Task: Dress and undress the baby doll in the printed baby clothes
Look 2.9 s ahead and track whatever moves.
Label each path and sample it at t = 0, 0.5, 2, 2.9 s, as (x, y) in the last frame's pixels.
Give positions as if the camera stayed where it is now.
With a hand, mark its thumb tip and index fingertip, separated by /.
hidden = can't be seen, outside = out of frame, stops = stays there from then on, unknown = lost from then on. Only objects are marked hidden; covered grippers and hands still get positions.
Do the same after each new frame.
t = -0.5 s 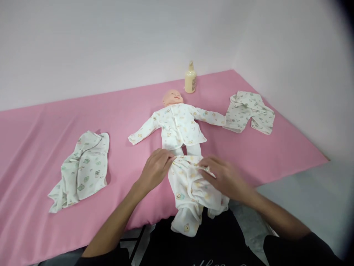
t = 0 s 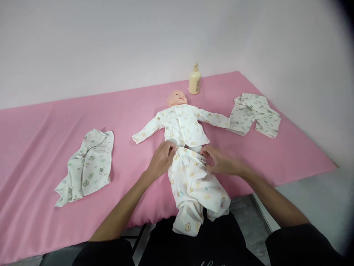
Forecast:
left hand: (176, 148)/(174, 153) (172, 166)/(171, 167) (167, 159)/(170, 152) (169, 117)/(179, 117)

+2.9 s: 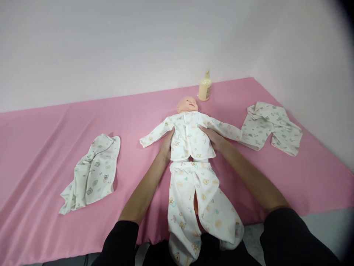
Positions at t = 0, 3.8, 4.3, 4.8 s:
right hand: (199, 127)/(194, 130) (205, 153)/(203, 153) (199, 160)/(197, 159) (206, 196)/(206, 205)

